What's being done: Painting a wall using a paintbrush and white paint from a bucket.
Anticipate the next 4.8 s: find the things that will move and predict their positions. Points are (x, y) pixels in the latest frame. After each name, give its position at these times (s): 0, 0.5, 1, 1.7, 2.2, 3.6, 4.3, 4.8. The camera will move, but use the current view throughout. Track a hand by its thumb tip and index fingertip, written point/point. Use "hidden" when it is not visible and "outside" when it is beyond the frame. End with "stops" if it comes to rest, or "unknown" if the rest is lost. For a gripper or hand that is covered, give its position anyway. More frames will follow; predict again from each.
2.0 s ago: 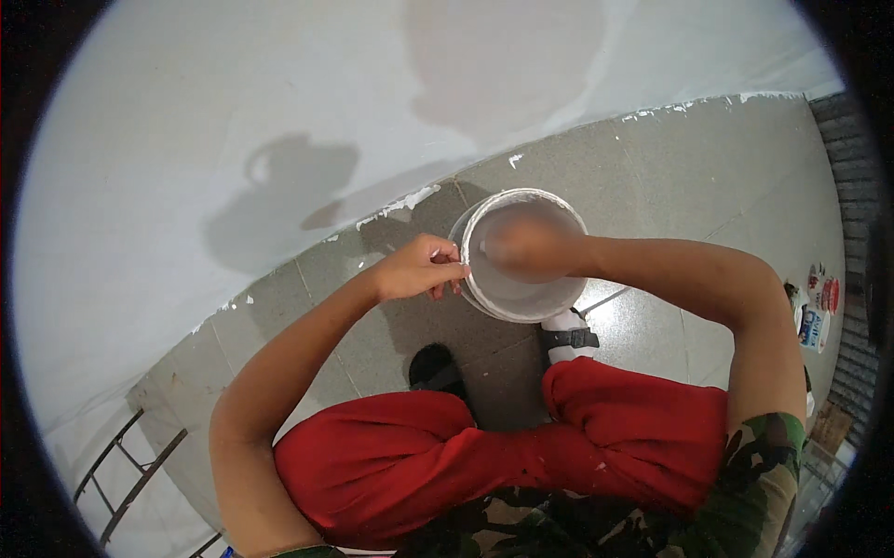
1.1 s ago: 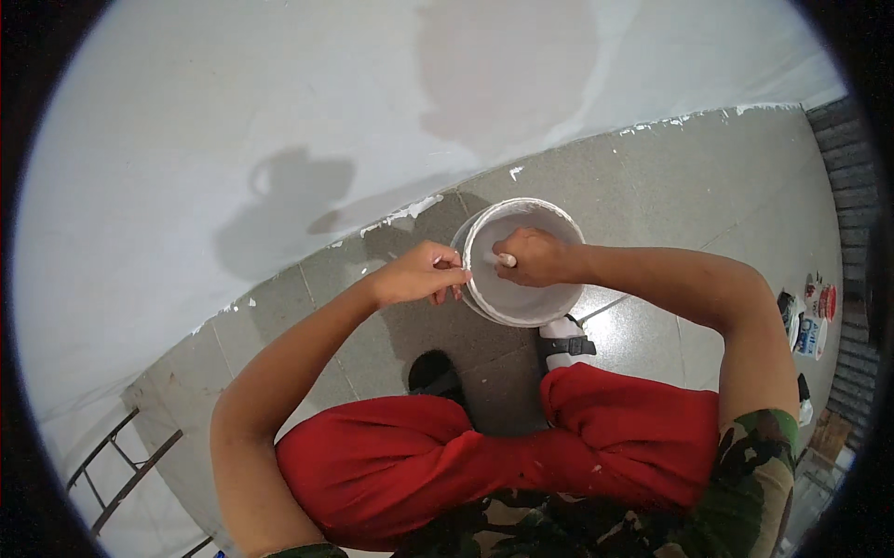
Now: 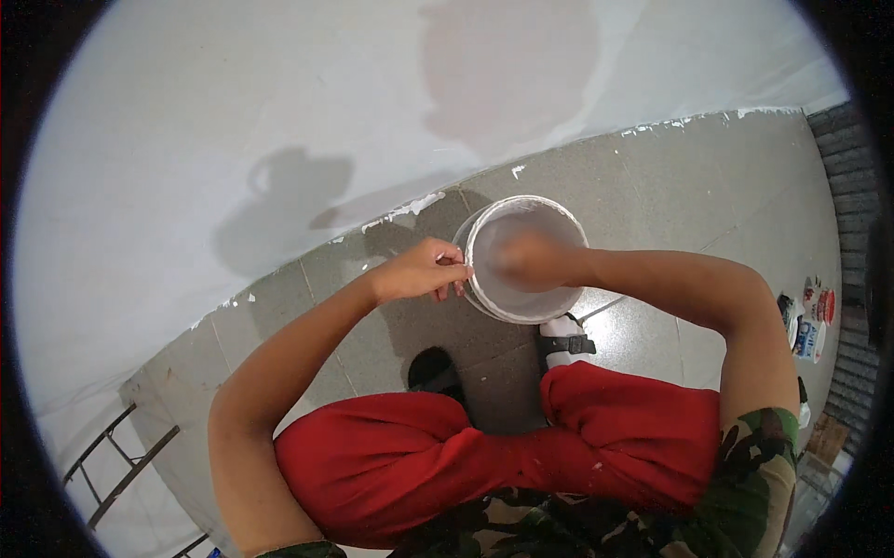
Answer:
paintbrush with wooden handle: (500, 259) (498, 260) (501, 258) (499, 259) (538, 245) (645, 53) (678, 19) hidden
left hand: (471, 267)/(463, 278) (471, 268)/(462, 279) (471, 267)/(462, 279) (471, 266)/(464, 278) (466, 272)/(458, 281) (397, 319)/(396, 307) (399, 299)/(402, 294) (406, 294)/(402, 290)
right hand: (503, 267)/(510, 259) (501, 265)/(511, 259) (499, 265)/(511, 260) (499, 262)/(510, 259) (542, 229)/(548, 238) (676, 77)/(660, 80) (716, 42)/(697, 43) unknown

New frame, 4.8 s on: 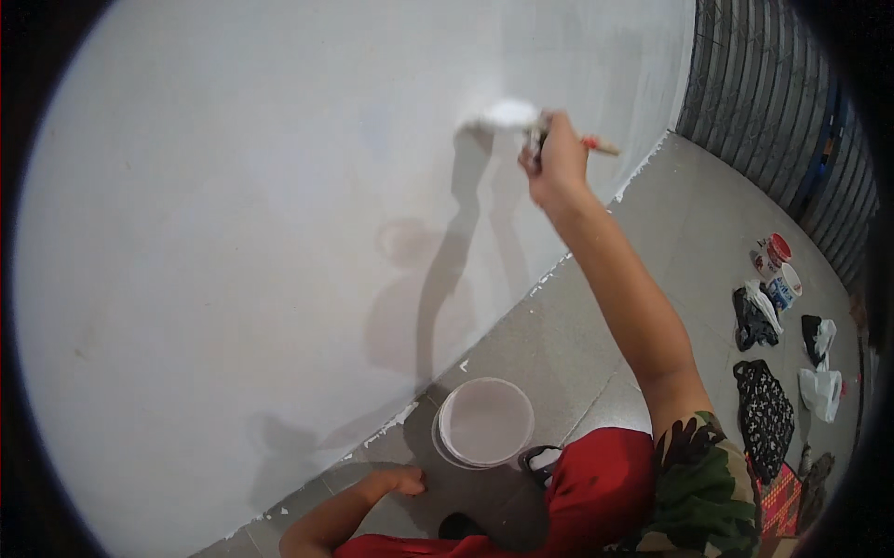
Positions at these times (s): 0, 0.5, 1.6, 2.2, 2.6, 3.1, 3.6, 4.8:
paintbrush with wooden handle: (527, 121) (528, 262) (536, 53) (541, 223) (508, 35) (506, 121) (489, 252) (499, 353)
left hand: (421, 486)/(417, 484) (420, 484)/(413, 487) (430, 477)/(431, 473) (439, 470)/(433, 474) (427, 475)/(427, 471) (432, 474)/(430, 470) (426, 474)/(425, 473) (450, 472)/(449, 475)
right hand: (554, 118)/(553, 130) (538, 240)/(537, 253) (551, 43)/(556, 47) (551, 199)/(553, 212) (542, 46)/(533, 60) (521, 114)/(529, 124) (512, 241)/(509, 258) (507, 333)/(509, 347)

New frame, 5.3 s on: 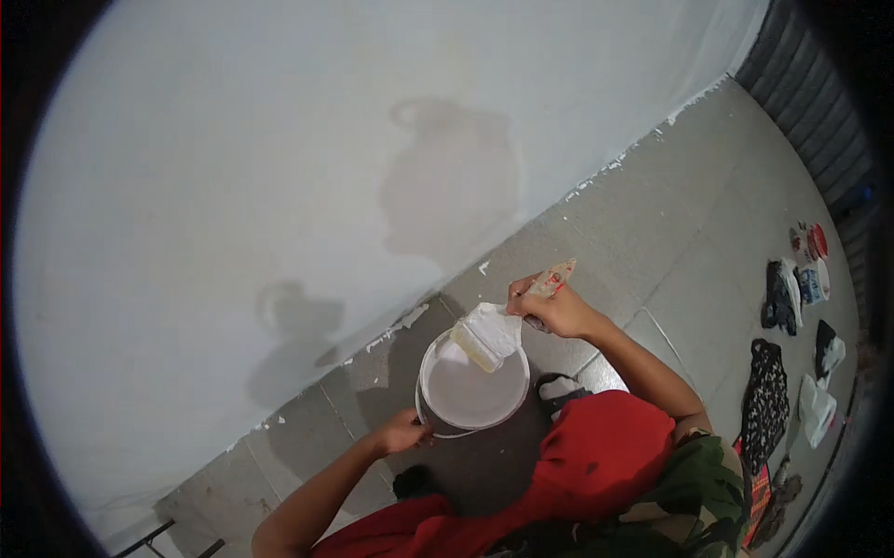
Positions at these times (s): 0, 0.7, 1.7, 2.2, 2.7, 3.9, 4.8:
paintbrush with wooden handle: (504, 321) (461, 409) (482, 397) (506, 390) (498, 394) (507, 194) (503, 9)
white plastic paint bucket: (474, 378) (455, 404) stops
left hand: (430, 422)/(431, 423) (427, 425)/(426, 426) (419, 432)/(420, 438) (397, 452)/(393, 453) (384, 463)/(380, 464) (380, 452)/(374, 453) (387, 440)/(381, 441)
right hand: (512, 304)/(524, 313) (462, 417)/(469, 405) (478, 389)/(493, 393) (521, 368)/(534, 389) (511, 376)/(502, 397) (523, 183)/(514, 197) (525, 2)/(519, 27)

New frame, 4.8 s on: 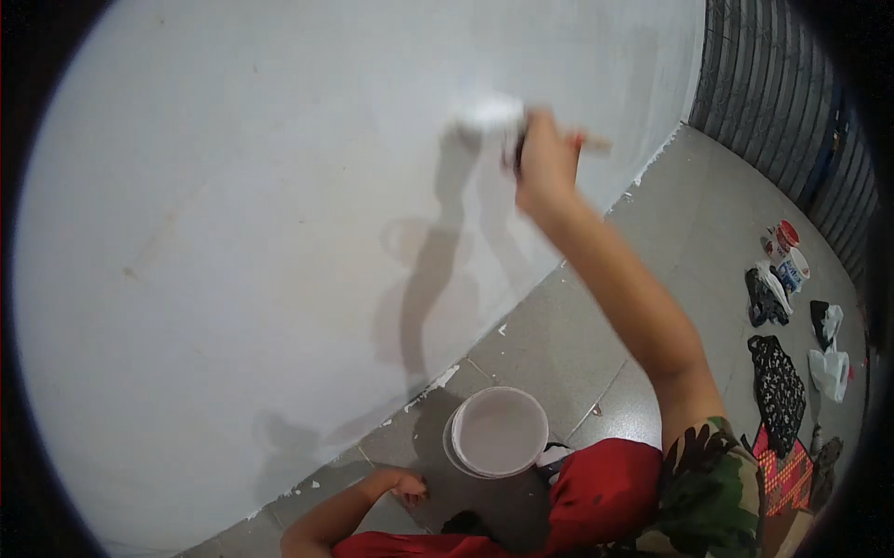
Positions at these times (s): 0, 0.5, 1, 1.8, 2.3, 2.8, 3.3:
paintbrush with wooden handle: (514, 120) (514, 212) (488, 103) (532, 122) (517, 244) (524, 296) (554, 200)
left hand: (424, 497)/(417, 502) (421, 491)/(415, 494) (422, 491)/(416, 493) (409, 504)/(402, 510) (410, 505)/(405, 508) (408, 511)/(402, 515) (401, 516)/(393, 520)
right hand: (527, 114)/(524, 131) (531, 185)/(529, 200) (523, 101)/(515, 112) (555, 129)/(546, 147) (528, 237)/(524, 251) (530, 287)/(527, 294) (568, 202)/(563, 213)

